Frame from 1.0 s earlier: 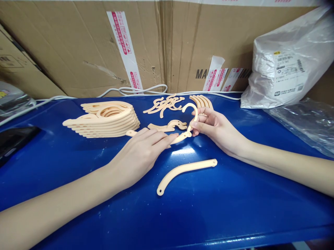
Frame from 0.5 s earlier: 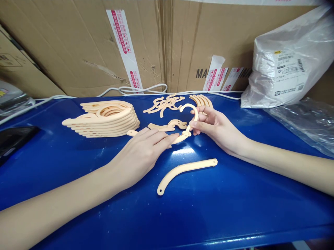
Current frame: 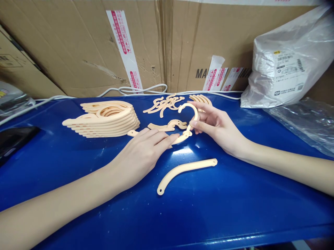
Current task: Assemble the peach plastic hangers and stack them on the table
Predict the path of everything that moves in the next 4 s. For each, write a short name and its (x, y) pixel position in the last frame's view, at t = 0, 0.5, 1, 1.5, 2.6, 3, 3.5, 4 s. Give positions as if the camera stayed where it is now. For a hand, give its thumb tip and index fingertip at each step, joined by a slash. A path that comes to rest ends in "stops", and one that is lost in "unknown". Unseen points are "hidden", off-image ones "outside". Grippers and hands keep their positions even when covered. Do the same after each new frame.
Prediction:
peach plastic hanger hook: (195, 111) (195, 112) (198, 110) (185, 105) (148, 109) (166, 112) (173, 121) (173, 118)
peach hanger arm with joint peg: (176, 141) (176, 141) (172, 139) (165, 142) (142, 159) (140, 156) (141, 161) (146, 161)
curved peach hanger arm with holes: (184, 168) (184, 168) (184, 168) (184, 168) (186, 142) (183, 141) (182, 146) (183, 149)
left hand: (167, 145)/(177, 138) (167, 145)/(176, 137) (168, 143)/(174, 133) (171, 147)/(178, 133) (164, 136)/(169, 139) (164, 131)/(169, 142) (170, 138)/(175, 145) (171, 143)/(171, 147)
right hand: (188, 123)/(187, 105) (188, 124)/(185, 105) (189, 125)/(193, 108) (190, 144)/(180, 125) (194, 138)/(187, 143) (183, 147)/(183, 139) (182, 147)/(184, 141) (182, 152)/(187, 147)

